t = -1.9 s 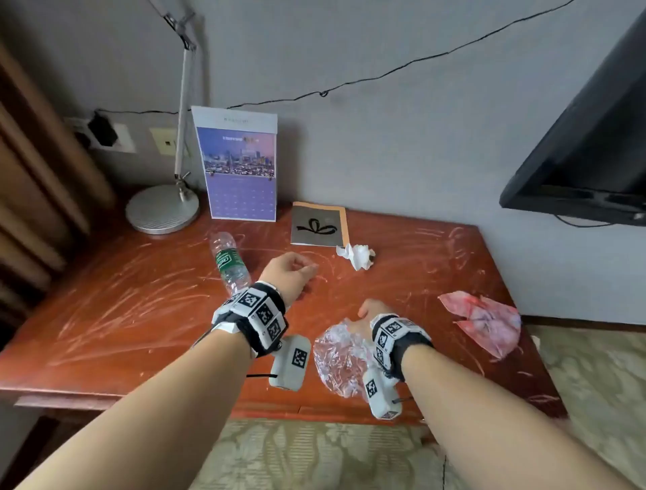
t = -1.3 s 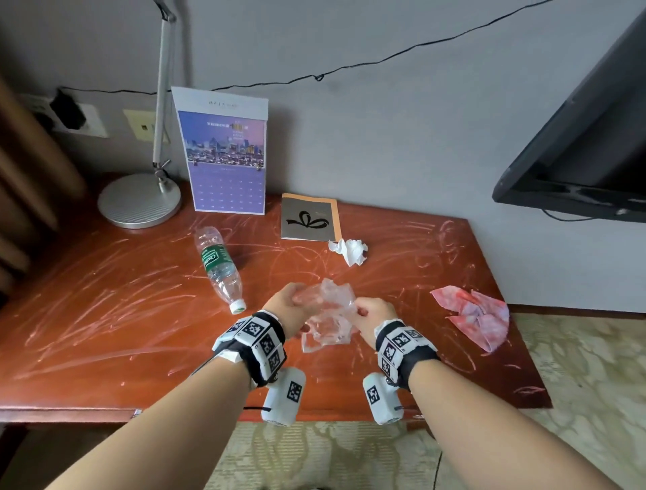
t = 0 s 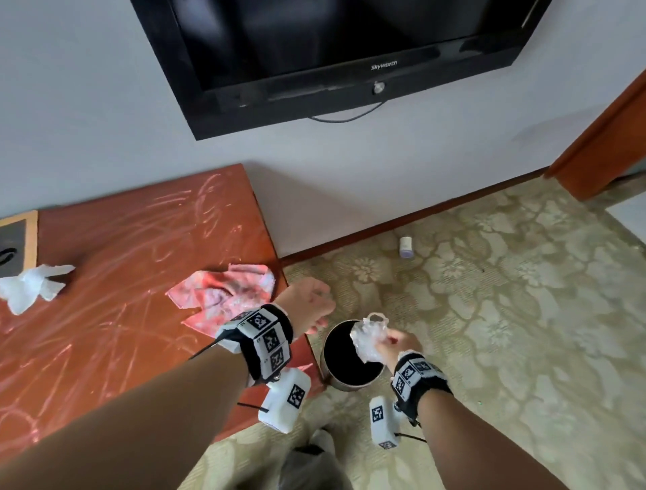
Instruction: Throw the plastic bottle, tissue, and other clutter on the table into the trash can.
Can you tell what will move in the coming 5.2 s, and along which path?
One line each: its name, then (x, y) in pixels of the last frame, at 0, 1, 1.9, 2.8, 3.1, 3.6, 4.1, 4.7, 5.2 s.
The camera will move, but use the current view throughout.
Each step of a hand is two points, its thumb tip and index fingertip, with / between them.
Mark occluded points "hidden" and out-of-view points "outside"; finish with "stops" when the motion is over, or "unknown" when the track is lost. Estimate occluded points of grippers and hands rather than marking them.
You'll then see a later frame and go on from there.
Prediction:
crumpled white tissue: (30, 286) (30, 286) (30, 286) (24, 285) (16, 283) (189, 225) (352, 258) (370, 321) (353, 353)
left hand: (335, 305)/(334, 295) (319, 295)/(317, 290) outside outside outside (103, 297)/(110, 290) (302, 277)/(301, 273) (343, 275)/(340, 270) (337, 270)/(335, 268)
right hand: (377, 344)/(378, 339) (351, 328)/(357, 328) outside outside/(16, 314) outside/(20, 292) (185, 265)/(200, 234) (353, 283)/(356, 266) (369, 336)/(374, 327) (366, 330)/(370, 324)

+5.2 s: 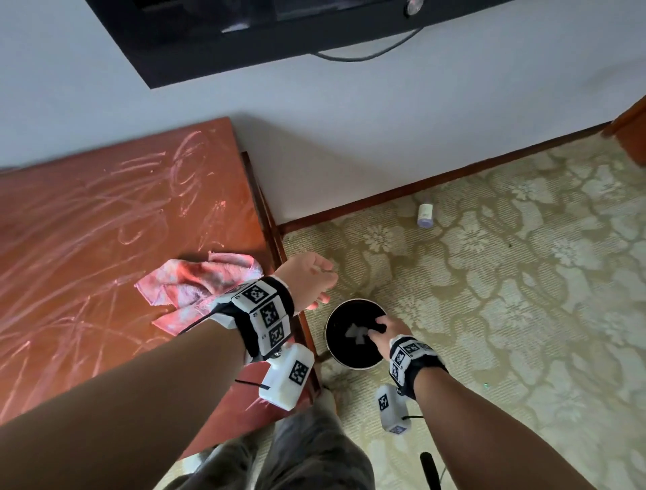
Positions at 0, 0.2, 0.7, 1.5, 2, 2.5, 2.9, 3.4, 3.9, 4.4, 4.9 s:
clear plastic bottle with green label: outside outside outside outside outside outside outside (311, 248) (381, 341) hidden hidden
left hand: (337, 274)/(335, 269) (307, 270)/(306, 265) outside outside outside outside outside (202, 302)/(210, 297) (270, 297)/(272, 297) (218, 297)/(216, 296) (19, 341)/(23, 334)
right hand: (371, 329)/(376, 319) (349, 290)/(355, 280) (24, 256)/(43, 241) outside outside outside outside (328, 302)/(339, 311) (399, 350)/(403, 381) (341, 306)/(351, 304) (136, 310)/(143, 316)

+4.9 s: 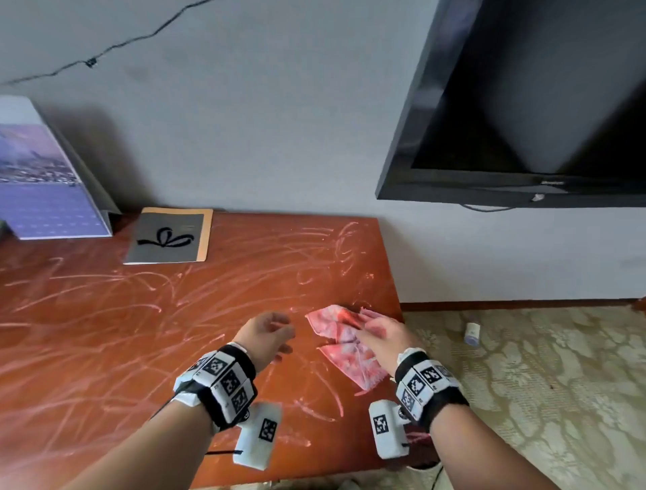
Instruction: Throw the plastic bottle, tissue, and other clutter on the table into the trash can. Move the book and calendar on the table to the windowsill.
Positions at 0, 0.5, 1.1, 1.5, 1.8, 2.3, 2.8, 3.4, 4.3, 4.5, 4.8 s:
gray and orange book with bow design: (170, 236) (170, 236) (170, 236) (170, 236) (171, 236) (171, 234) (129, 233) outside hidden hidden hidden
left hand: (292, 328)/(292, 324) (230, 339)/(231, 337) (147, 301)/(148, 298) (112, 251)/(111, 253) (126, 244)/(121, 248) (124, 248)/(125, 251) (71, 271)/(64, 273) outside unknown
right hand: (355, 332)/(359, 337) (299, 348)/(306, 343) (210, 291)/(218, 287) (177, 248)/(192, 250) (186, 243)/(210, 246) (190, 246)/(200, 248) (167, 257)/(171, 256) outside unknown

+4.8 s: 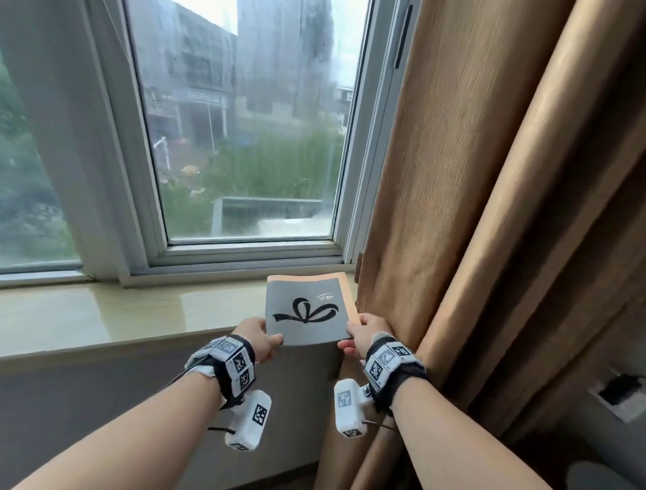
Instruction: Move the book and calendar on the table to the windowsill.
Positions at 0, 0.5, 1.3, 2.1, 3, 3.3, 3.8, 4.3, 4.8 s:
purple desk calendar: outside outside outside outside outside outside (504, 449) (318, 355) (255, 265)
left hand: (280, 338)/(279, 338) (289, 321)/(277, 315) (401, 432)/(389, 437) outside outside outside (498, 350)/(505, 360) (261, 269)/(260, 274) (161, 176)/(163, 178)
right hand: (350, 324)/(345, 323) (343, 316)/(351, 313) (403, 441)/(408, 446) outside outside outside outside (385, 287)/(385, 290) (280, 178)/(285, 177)

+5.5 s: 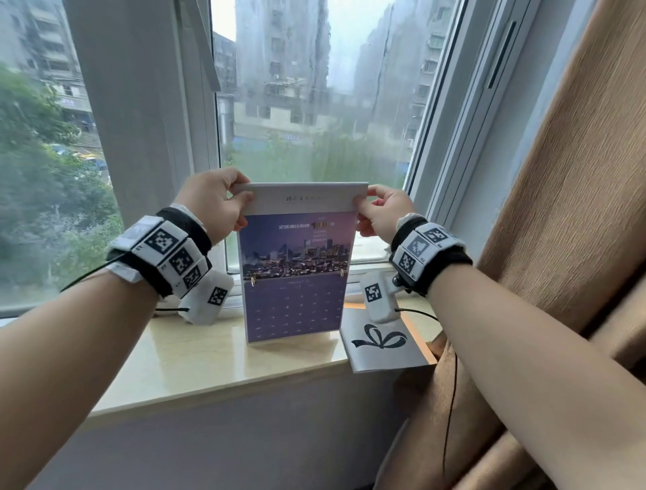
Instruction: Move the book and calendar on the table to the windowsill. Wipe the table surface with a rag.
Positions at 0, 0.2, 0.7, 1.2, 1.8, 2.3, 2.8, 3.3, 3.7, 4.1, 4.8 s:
left hand: (249, 189)/(253, 189) (241, 191)/(244, 190) (243, 191)/(244, 174) (275, 194)/(263, 171) (493, 318)/(493, 314) outside unknown
right hand: (353, 196)/(354, 197) (341, 200)/(342, 202) (337, 198)/(338, 193) (337, 206)/(350, 197) (493, 316)/(495, 309) outside unknown

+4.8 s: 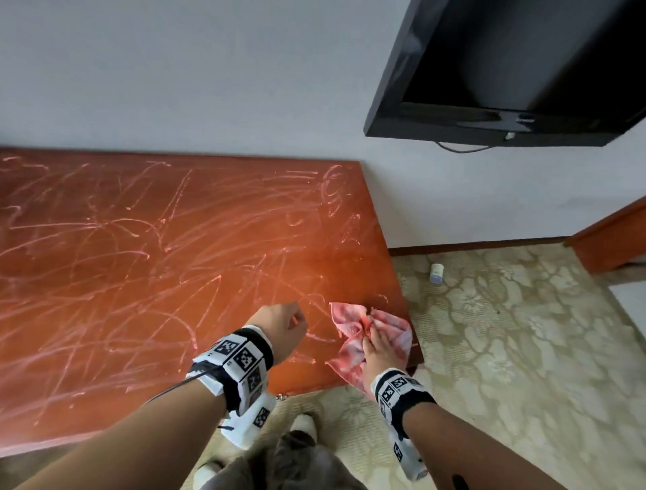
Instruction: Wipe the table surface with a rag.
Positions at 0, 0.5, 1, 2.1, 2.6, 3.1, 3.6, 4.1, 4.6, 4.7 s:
pink and white rag: (369, 341) (383, 329) (367, 262) (380, 335) (366, 310) (372, 270) (369, 335) (360, 331) stops
left hand: (304, 318)/(304, 321) (311, 314)/(312, 321) (323, 306)/(322, 313) (366, 375)/(371, 337) (340, 324)/(330, 316) (321, 260)/(320, 256) (347, 344)/(333, 332) (328, 369)/(331, 342) (355, 363)/(344, 323) (357, 375)/(345, 331)
right hand: (361, 359)/(366, 325) (364, 337)/(387, 311) (350, 279)/(363, 253) (395, 370)/(388, 336) (394, 315)/(398, 314) (416, 235)/(413, 234) (405, 321)/(396, 309) (383, 347)/(381, 316) (369, 361)/(376, 318) (372, 370)/(383, 323)

